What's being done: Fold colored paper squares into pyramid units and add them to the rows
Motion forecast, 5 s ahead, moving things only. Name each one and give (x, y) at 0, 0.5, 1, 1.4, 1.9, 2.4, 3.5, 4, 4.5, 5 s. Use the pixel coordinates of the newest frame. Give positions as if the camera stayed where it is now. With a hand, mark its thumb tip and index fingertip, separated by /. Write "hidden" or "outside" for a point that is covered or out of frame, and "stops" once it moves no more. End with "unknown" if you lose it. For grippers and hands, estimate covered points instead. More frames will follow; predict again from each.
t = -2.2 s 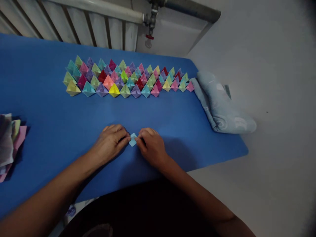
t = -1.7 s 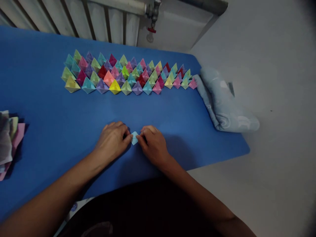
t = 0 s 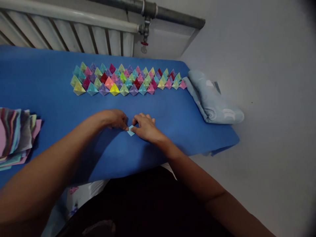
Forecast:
light blue folded paper unit: (131, 131) (133, 132) (134, 127) (139, 119) (136, 125) (134, 131) stops
left hand: (127, 131)/(123, 129) (127, 128)/(136, 128) (133, 130)/(132, 124) (140, 123)/(136, 119) (130, 125)/(133, 127) (132, 135)/(133, 135) (130, 128)/(127, 133) (130, 129)/(128, 132) (131, 135)/(135, 129) (133, 140)/(134, 130)
right hand: (132, 128)/(132, 126) (142, 128)/(141, 127) (138, 128)/(139, 123) (140, 122)/(140, 125) (138, 127)/(136, 128) (137, 133)/(136, 133) (138, 128)/(139, 131) (136, 128)/(139, 130) stops

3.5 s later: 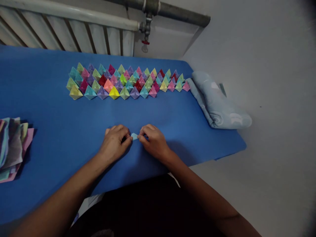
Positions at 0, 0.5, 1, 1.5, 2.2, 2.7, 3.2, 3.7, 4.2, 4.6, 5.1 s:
light blue folded paper unit: (134, 136) (134, 136) (136, 137) (135, 136) (134, 136) (132, 138) (132, 136) (132, 136) (135, 138) (136, 139) (131, 113)
left hand: (131, 135)/(128, 140) (131, 136)/(129, 138) (132, 143)/(137, 136) (134, 149)/(135, 137) (133, 148)/(133, 138) (130, 150)/(132, 140) (127, 148)/(131, 141) (125, 148)/(132, 141) (126, 145)/(129, 140) (132, 138)/(133, 136) (128, 110)/(129, 112)
right hand: (140, 134)/(141, 138) (137, 134)/(141, 137) (137, 134)/(140, 137) (136, 135)/(140, 137) (136, 137)/(140, 136) (135, 138)/(140, 135) (132, 136)/(138, 135) (138, 136)/(141, 133) (145, 134)/(145, 133) (141, 136)/(139, 135) (133, 112)/(129, 110)

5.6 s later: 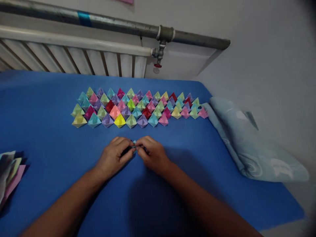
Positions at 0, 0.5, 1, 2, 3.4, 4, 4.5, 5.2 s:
light blue folded paper unit: (134, 145) (134, 147) (132, 145) (128, 156) (127, 148) (129, 147) (133, 150) (131, 157)
left hand: (134, 148)/(135, 148) (130, 146)/(132, 147) (133, 149)/(131, 143) (127, 150)/(132, 142) (129, 149)/(124, 143) (131, 150)/(126, 142) (136, 155)/(134, 146) (132, 155)/(132, 148)
right hand: (138, 147)/(134, 147) (143, 147)/(140, 149) (142, 149)/(138, 151) (132, 154)/(130, 152) (131, 152)/(132, 149) (134, 149)/(133, 149) (141, 149)/(133, 146) (139, 152)/(128, 146)

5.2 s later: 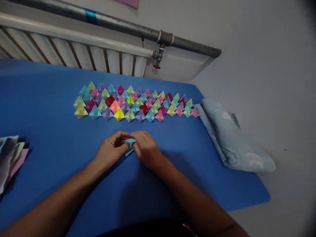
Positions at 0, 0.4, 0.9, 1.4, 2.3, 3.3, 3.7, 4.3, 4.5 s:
left hand: (131, 143)/(131, 138) (130, 139)/(133, 138) (129, 140)/(129, 145) (129, 141)/(127, 147) (124, 146)/(129, 145) (124, 151)/(130, 150) (129, 154)/(132, 152) (124, 151)/(131, 147) (125, 150)/(134, 148)
right hand: (136, 142)/(127, 136) (136, 139)/(133, 138) (135, 141)/(131, 144) (134, 141)/(132, 145) (143, 145)/(137, 147) (142, 149)/(132, 151) (139, 154)/(133, 154) (142, 150)/(133, 149) (141, 149)/(134, 150)

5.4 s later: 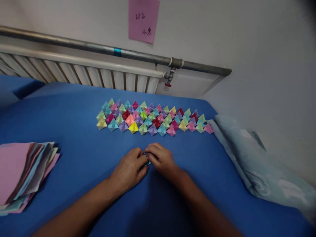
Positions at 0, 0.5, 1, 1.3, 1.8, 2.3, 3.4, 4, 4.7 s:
light blue folded paper unit: (148, 160) (143, 163) (139, 166) (139, 166) (140, 166) (143, 165) (141, 160) stops
left hand: (145, 165)/(145, 166) (132, 155)/(133, 154) (135, 161)/(134, 165) (135, 162)/(134, 164) (137, 160)/(136, 162) (137, 161)/(136, 161) (132, 164)/(139, 164) (135, 168)/(138, 167) (134, 167)/(139, 165)
right hand: (149, 153)/(143, 154) (155, 155)/(149, 155) (151, 161)/(147, 163) (142, 163)/(141, 163) (143, 160)/(144, 164) (147, 161)/(146, 161) (149, 166)/(143, 164) (149, 168)/(141, 166) (148, 168)/(143, 165)

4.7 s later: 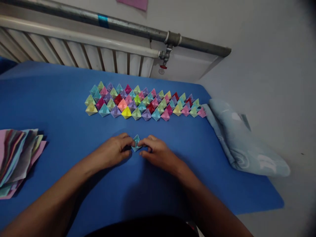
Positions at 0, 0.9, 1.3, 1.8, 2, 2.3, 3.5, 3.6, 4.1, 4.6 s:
light blue folded paper unit: (137, 143) (137, 144) (135, 146) (135, 145) (137, 143) (137, 142) (176, 116) stops
left hand: (128, 150)/(133, 148) (133, 142)/(132, 144) (130, 139)/(130, 140) (131, 139)/(129, 139) (130, 138)/(129, 139) (131, 138)/(129, 139) (127, 138)/(126, 138) (127, 138)/(126, 138) unknown
right hand: (142, 151)/(137, 148) (141, 141)/(141, 140) (136, 152)/(135, 152) (134, 153)/(134, 151) (135, 151)/(135, 152) (132, 152)/(133, 151) (181, 119)/(178, 120) (181, 119)/(177, 121) (180, 120)/(178, 117) (179, 123)/(179, 121)

